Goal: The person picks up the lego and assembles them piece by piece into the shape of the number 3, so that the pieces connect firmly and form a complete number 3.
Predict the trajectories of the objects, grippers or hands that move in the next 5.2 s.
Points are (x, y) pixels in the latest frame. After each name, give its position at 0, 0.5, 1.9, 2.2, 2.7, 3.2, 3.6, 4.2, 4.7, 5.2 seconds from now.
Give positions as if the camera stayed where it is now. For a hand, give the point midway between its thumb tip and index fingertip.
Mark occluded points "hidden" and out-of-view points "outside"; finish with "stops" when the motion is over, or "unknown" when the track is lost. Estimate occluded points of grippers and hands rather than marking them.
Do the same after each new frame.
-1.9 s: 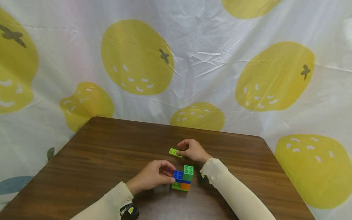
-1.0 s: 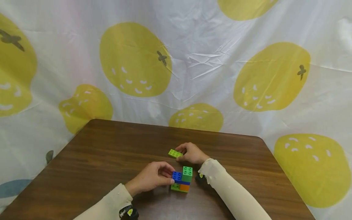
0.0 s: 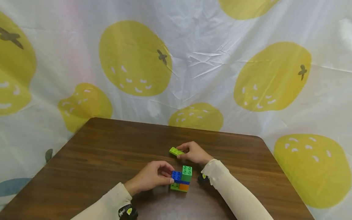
flat lime green lego piece: (177, 152) (179, 151) (182, 152) (181, 155) (181, 159) (182, 164) (181, 167) stops
right hand: (179, 150) (181, 149) (184, 151) (183, 153) (184, 157) (185, 161) (184, 163) (187, 164) stops

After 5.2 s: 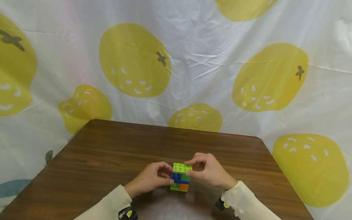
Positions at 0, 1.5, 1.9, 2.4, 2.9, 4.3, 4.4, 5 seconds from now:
flat lime green lego piece: (183, 167) (182, 168) (182, 168) (182, 168) (182, 168) (183, 159) stops
left hand: (176, 172) (176, 172) (175, 173) (175, 173) (175, 174) (177, 164) stops
right hand: (186, 165) (186, 166) (188, 167) (190, 173) (189, 173) (190, 168) stops

